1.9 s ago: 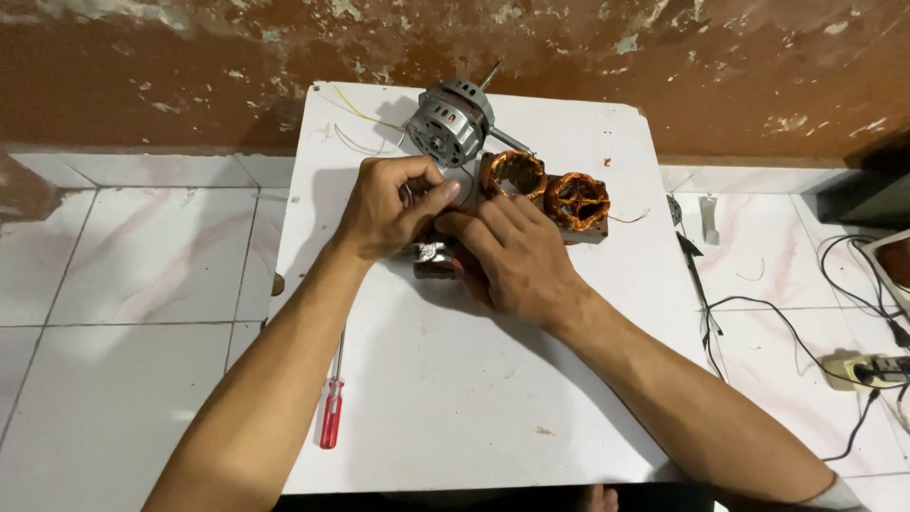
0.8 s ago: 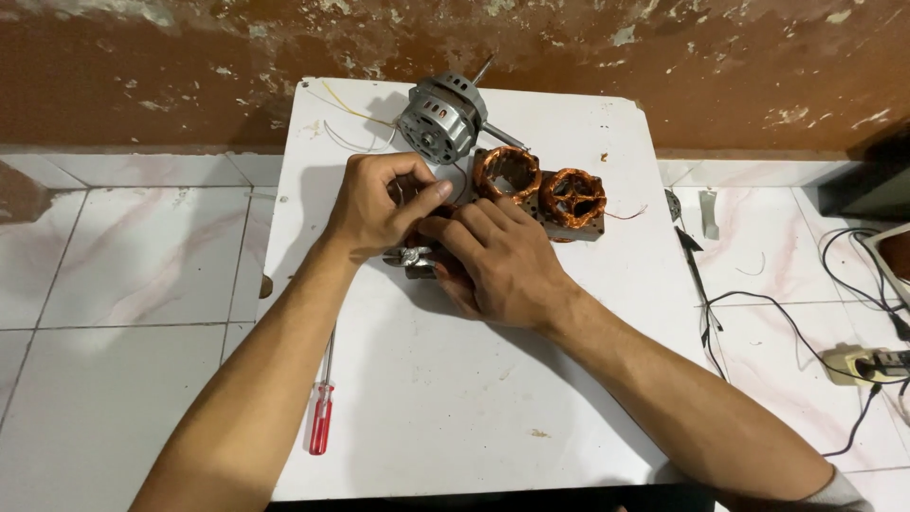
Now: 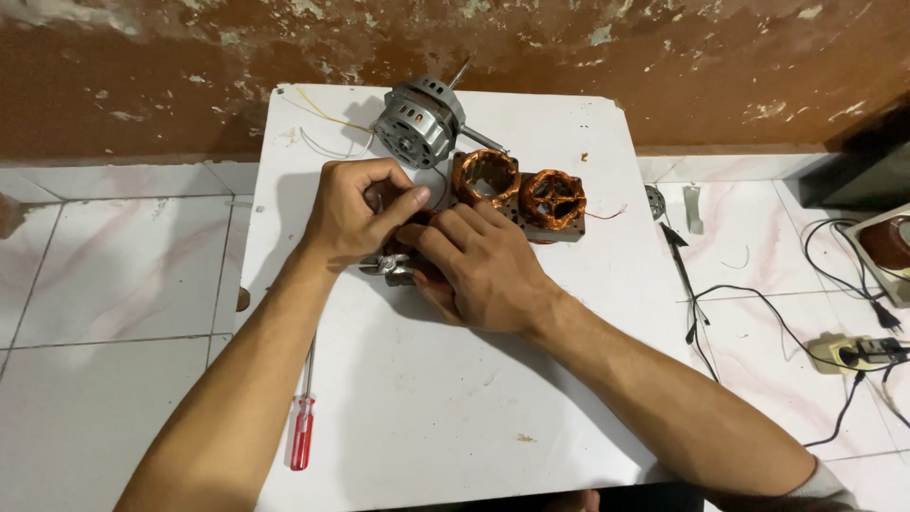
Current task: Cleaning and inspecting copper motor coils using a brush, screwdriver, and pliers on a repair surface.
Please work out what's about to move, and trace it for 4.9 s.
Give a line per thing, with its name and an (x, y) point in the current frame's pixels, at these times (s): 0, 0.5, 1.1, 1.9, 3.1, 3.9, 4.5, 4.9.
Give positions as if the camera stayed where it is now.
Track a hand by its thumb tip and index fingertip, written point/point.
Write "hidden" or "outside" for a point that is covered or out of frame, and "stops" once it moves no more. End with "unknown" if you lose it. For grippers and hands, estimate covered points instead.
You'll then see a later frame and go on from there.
copper-wound motor stator: (404, 270) (403, 270) (420, 248) (421, 248) (420, 243) (426, 248) stops
red-handled cutting pliers: (408, 267) (406, 265) (468, 200) (466, 237) (490, 175) (485, 182) (482, 182) (476, 189)
left hand: (426, 190)/(411, 206) (426, 188)/(409, 206) (412, 182)/(394, 209) (418, 189)/(403, 212) (422, 300)/(430, 226) (401, 266)/(402, 229) (410, 257)/(406, 232) (401, 251)/(402, 234)
right hand: (414, 266)/(408, 233) (415, 262)/(409, 231) (478, 205)/(475, 174) (441, 240)/(453, 215) (493, 176)/(490, 161) (481, 177)/(482, 159) (483, 179)/(484, 160) (480, 189)/(476, 164)

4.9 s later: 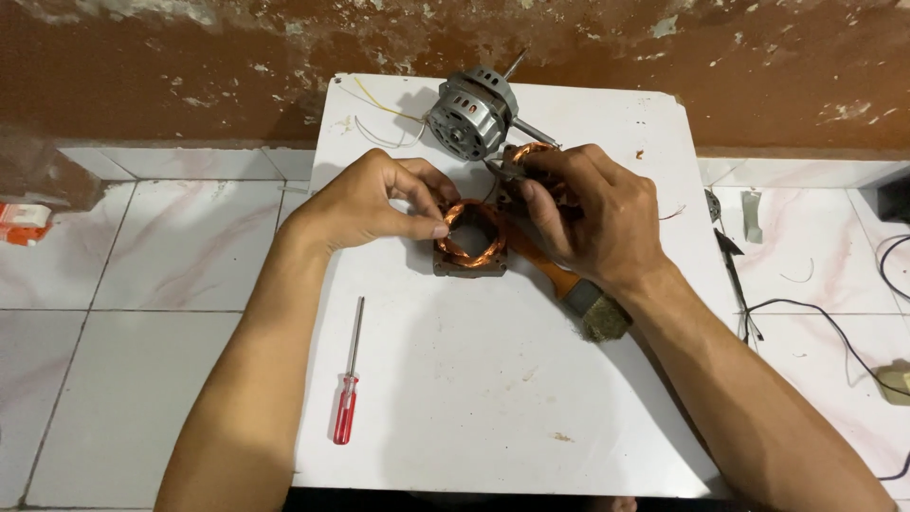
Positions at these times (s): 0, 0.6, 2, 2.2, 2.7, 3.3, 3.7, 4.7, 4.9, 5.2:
copper-wound motor stator: (469, 239) (470, 237) (472, 237) (469, 225) (457, 218) (454, 214) (449, 221) (438, 210) (447, 215) (450, 222)
red-handled cutting pliers: (523, 179) (508, 203) (530, 178) (530, 177) (531, 174) (524, 186) (521, 194) (520, 185) (520, 185) (526, 175)
left hand: (445, 240)/(446, 223) (447, 248)/(451, 225) (475, 308)/(482, 194) (473, 272)/(480, 189) (463, 209)/(439, 208) (448, 174)/(414, 216) (452, 178)/(394, 223) (424, 168)/(405, 211) (424, 169)/(399, 218) (432, 172)/(408, 216)
right hand: (527, 180)/(525, 155) (515, 199)/(514, 176) (514, 180)/(540, 135) (515, 181)/(541, 135) (520, 177)/(543, 138) (513, 191)/(532, 168) (509, 199)/(527, 177) (512, 194)/(529, 168) (510, 194)/(528, 169) (519, 183)/(532, 160)

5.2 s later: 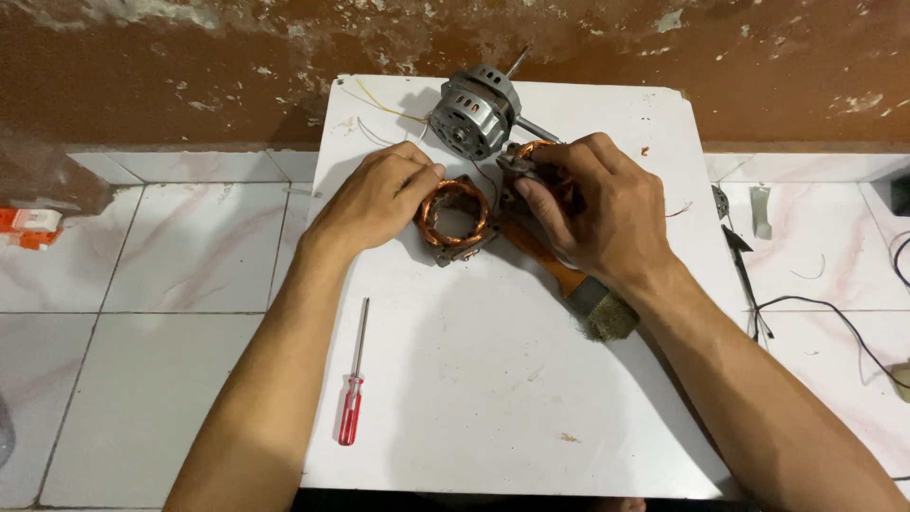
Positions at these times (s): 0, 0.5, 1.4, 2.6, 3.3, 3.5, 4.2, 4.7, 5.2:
red-handled cutting pliers: (532, 172) (537, 166) (542, 161) (582, 149) (687, 115) (683, 117) (522, 199) (529, 191) (524, 184)
left hand: (436, 170)/(413, 214) (444, 202)/(461, 185) (446, 196)/(461, 192) (460, 192)/(469, 185) (477, 258)/(489, 182) (476, 256)/(488, 179) (477, 257)/(486, 174) (469, 267)/(475, 166) (481, 251)/(466, 173)
right hand: (525, 179)/(537, 157) (526, 176)/(539, 153) (534, 163)/(547, 149) (566, 149)/(571, 131) (707, 112)/(672, 106) (704, 111)/(668, 107) (514, 205)/(523, 179) (530, 203)/(530, 164) (520, 193)/(525, 163)

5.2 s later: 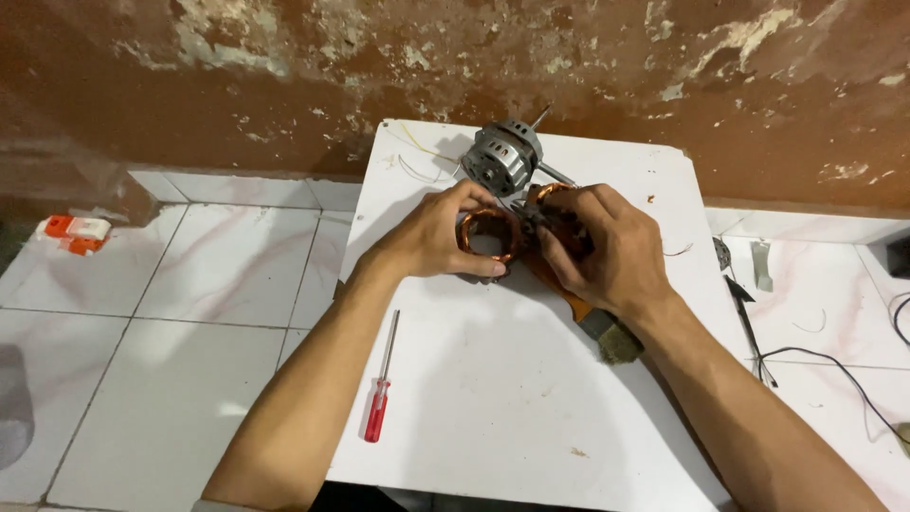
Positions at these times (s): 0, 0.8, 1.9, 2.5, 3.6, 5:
copper-wound motor stator: (488, 238) (486, 244) (489, 258) (493, 261) (492, 259) (498, 263)
red-handled cutting pliers: (545, 220) (537, 229) (532, 243) (534, 243) (528, 244) (536, 245)
left hand: (502, 277)/(491, 210) (486, 290)/(490, 216) (495, 307)/(504, 244) (496, 312)/(507, 246) (501, 308)/(505, 246) (493, 307)/(499, 254)
right hand: (541, 228)/(546, 203) (531, 237)/(543, 213) (521, 244)/(537, 223) (525, 243)/(539, 223) (527, 250)/(543, 241) (528, 250)/(534, 220)

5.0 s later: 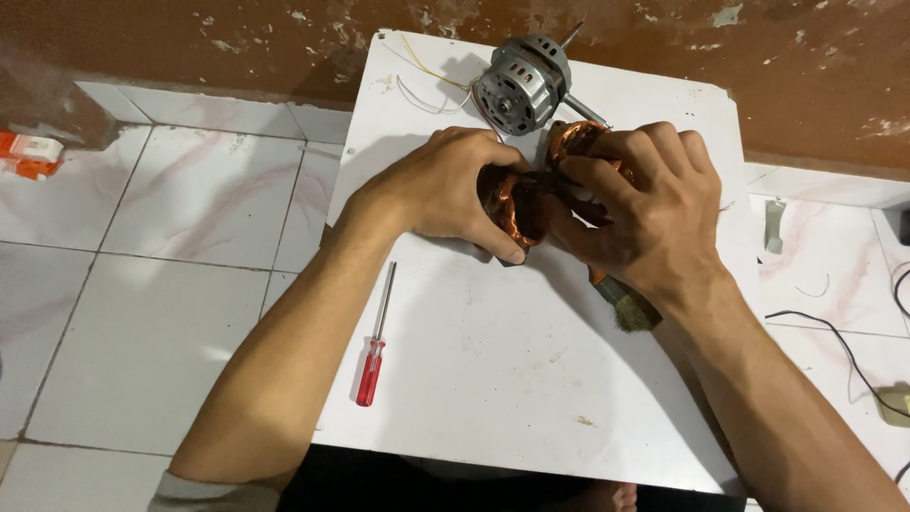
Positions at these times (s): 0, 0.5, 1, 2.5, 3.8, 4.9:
red-handled cutting pliers: (560, 188) (561, 193) (560, 192) (563, 205) (556, 208) (555, 208)
left hand: (505, 260)/(514, 196) (505, 261)/(516, 190) (505, 260)/(523, 190) (521, 266)/(519, 203) (522, 267)/(522, 192) (534, 275)/(540, 203)
right hand: (549, 193)/(561, 158) (552, 192)/(572, 171) (552, 195)/(567, 166) (548, 209)/(551, 185) (542, 217)/(539, 189) (538, 216)/(537, 194)

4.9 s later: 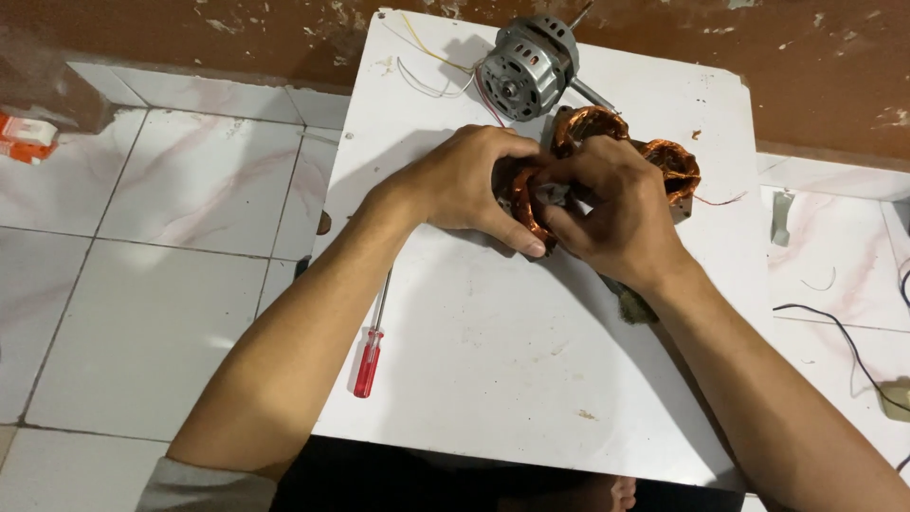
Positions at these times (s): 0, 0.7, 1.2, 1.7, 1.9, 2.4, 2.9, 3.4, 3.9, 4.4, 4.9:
red-handled cutting pliers: (560, 196) (561, 205) (559, 203) (576, 206) (617, 176) (640, 154) (642, 146) (646, 131) (576, 170) stops
left hand: (538, 264)/(545, 191) (531, 268)/(552, 192) (523, 265)/(555, 185) (521, 266)/(553, 183) (522, 266)/(551, 182) (516, 261)/(538, 165) (542, 163)/(529, 171) (540, 167)/(533, 159) (516, 253)/(534, 163) (515, 249)/(524, 172) (503, 238)/(531, 172)
right hand: (543, 203)/(542, 182) (554, 218)/(549, 192) (530, 217)/(542, 192) (538, 217)/(550, 204) (556, 186)/(611, 127) (626, 149)/(625, 131) (616, 134)/(613, 128) (636, 128)/(617, 105) (565, 176)/(581, 141) (577, 195)/(587, 146) (579, 198)/(588, 154)

